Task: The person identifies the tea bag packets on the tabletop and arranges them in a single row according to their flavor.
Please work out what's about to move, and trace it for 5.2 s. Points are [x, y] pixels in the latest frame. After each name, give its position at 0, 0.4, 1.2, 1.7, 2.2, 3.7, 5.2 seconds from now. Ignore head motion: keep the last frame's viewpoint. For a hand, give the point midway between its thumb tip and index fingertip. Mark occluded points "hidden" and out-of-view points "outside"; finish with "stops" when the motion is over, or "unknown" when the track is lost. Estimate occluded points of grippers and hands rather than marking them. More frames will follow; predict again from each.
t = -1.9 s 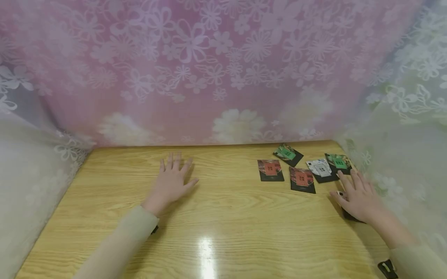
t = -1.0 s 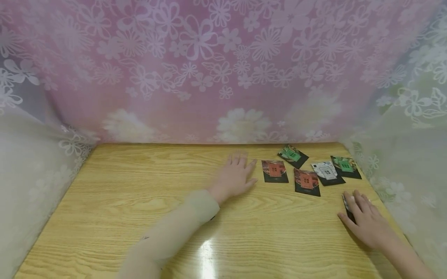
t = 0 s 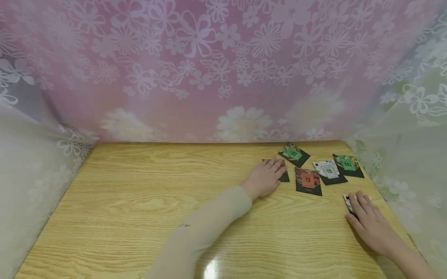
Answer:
red and black tea packet: [276, 170] [273, 171] [260, 171] [235, 169] [207, 170] [151, 174] [146, 171]
left hand: [289, 173] [284, 174] [269, 173] [243, 172] [216, 170] [155, 176] [157, 173]

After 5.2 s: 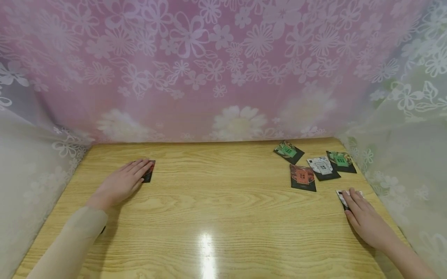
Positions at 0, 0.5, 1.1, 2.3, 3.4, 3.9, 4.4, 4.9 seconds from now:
red and black tea packet: [302, 177] [302, 177] [302, 177] [302, 177] [299, 178] [281, 176] [260, 175] [237, 175]
left hand: [154, 173] [185, 165] [224, 161] [290, 173] [302, 179] [285, 177] [264, 178] [240, 178]

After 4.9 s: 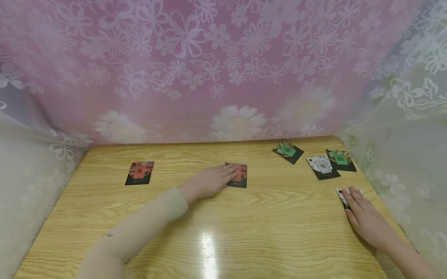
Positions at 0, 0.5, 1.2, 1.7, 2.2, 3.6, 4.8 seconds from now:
red and black tea packet: [236, 175] [213, 174] [186, 173] [178, 172] stops
white and black tea packet: [352, 202] [352, 202] [352, 202] [352, 202] [352, 202] [322, 200] [259, 176]
left hand: [240, 178] [216, 176] [192, 174] [183, 173] [182, 172] [186, 172] unknown

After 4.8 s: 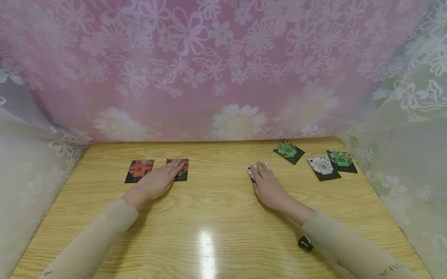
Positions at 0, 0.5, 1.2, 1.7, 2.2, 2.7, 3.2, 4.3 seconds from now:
white and black tea packet: [259, 176] [241, 170] [219, 169] [217, 169] [217, 169] [212, 170] hidden [210, 170]
right hand: [256, 174] [238, 168] [216, 166] [216, 163] [217, 167] [211, 169] unknown

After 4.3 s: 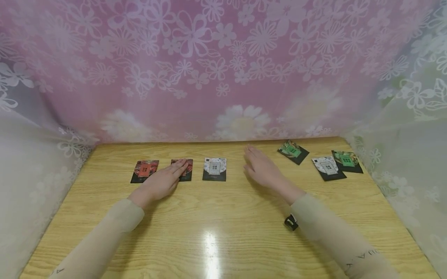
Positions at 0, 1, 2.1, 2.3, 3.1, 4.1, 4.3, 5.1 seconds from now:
white and black tea packet: [328, 168] [328, 168] [326, 170] [324, 171] [305, 174] [266, 172] [260, 171] [250, 168]
right hand: [249, 156] [315, 160] [323, 168] [321, 169] [303, 173] [266, 170] [259, 168] [249, 165]

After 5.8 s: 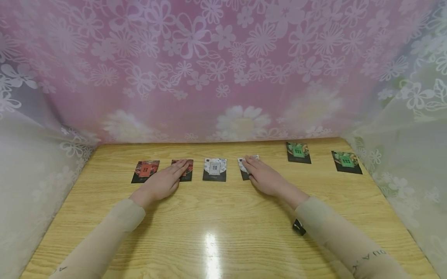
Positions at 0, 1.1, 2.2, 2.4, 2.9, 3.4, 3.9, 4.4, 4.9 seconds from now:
green and black tea packet: [298, 152] [298, 152] [298, 152] [299, 153] [298, 154] [291, 160] [282, 166] [279, 170] [279, 170]
right hand: [250, 168] [247, 169] [291, 153] [294, 152] [294, 154] [287, 161] [279, 167] stops

